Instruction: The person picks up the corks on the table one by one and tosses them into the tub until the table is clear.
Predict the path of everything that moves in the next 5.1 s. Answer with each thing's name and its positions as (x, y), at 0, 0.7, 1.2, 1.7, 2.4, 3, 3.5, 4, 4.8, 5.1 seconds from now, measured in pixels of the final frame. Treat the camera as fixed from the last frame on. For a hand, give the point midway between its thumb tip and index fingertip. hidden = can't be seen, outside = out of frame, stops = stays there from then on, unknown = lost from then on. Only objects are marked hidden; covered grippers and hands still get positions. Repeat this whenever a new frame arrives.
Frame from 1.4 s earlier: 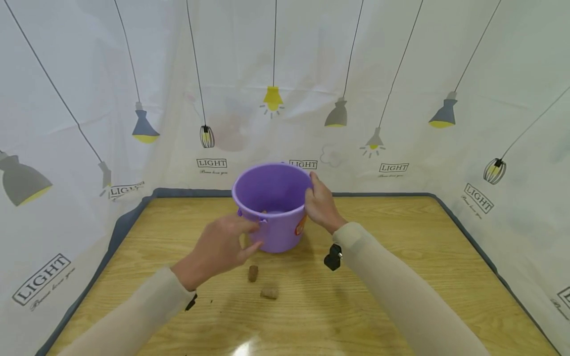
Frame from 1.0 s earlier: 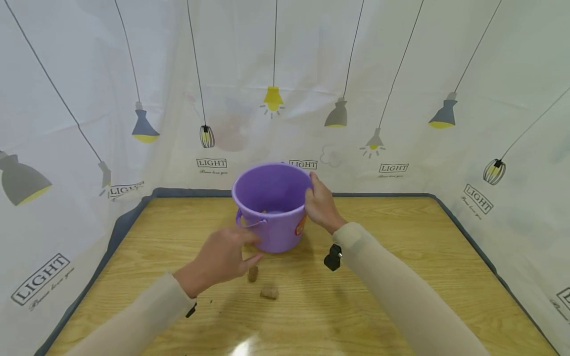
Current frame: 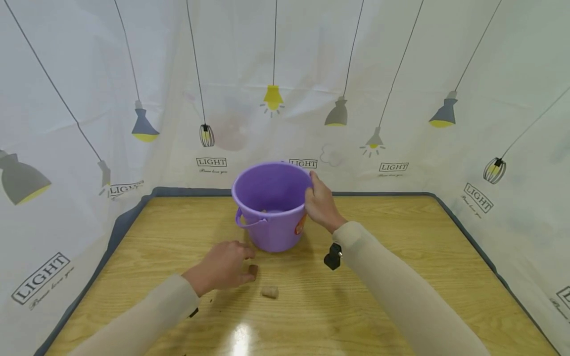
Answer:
dark brown cork: (253, 271) (253, 271) (253, 271) (256, 267) (263, 262) (270, 256) (275, 245) (277, 230) (271, 202) (268, 195)
left hand: (254, 264) (254, 271) (253, 271) (257, 270) (265, 263) (272, 258) (276, 247) (278, 232) (273, 206) (272, 200)

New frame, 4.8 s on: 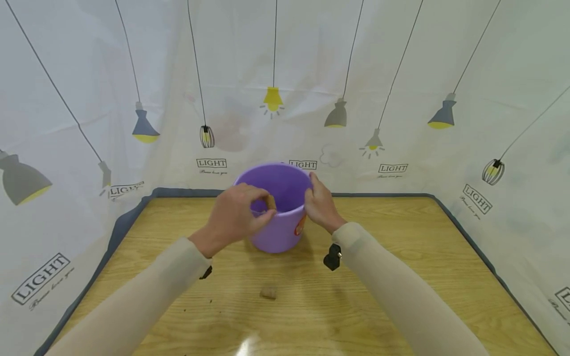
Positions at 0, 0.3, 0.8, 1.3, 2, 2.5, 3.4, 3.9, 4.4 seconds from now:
dark brown cork: (271, 203) (268, 196) (267, 190) hidden hidden hidden hidden hidden hidden
left hand: (273, 206) (271, 200) (272, 196) (270, 193) (273, 191) (274, 193) (276, 207) (278, 216) (280, 229)

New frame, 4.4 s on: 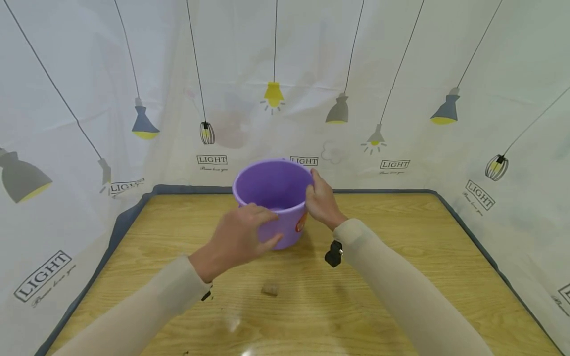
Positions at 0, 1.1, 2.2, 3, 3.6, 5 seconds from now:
light tan cork: (270, 289) (270, 289) (270, 289) (272, 289) (274, 286) (277, 256)
left hand: (281, 227) (283, 253) (274, 280) (270, 286) (269, 283) (278, 257)

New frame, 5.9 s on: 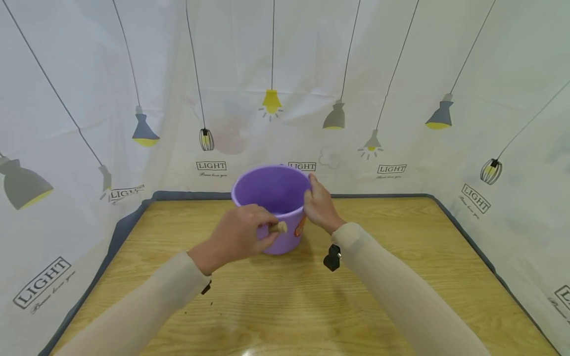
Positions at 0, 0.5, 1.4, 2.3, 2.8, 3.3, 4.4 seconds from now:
light tan cork: (279, 227) (275, 211) (269, 198) hidden hidden hidden hidden
left hand: (280, 229) (277, 214) (272, 199) (269, 197) (268, 195) (264, 196) (247, 201)

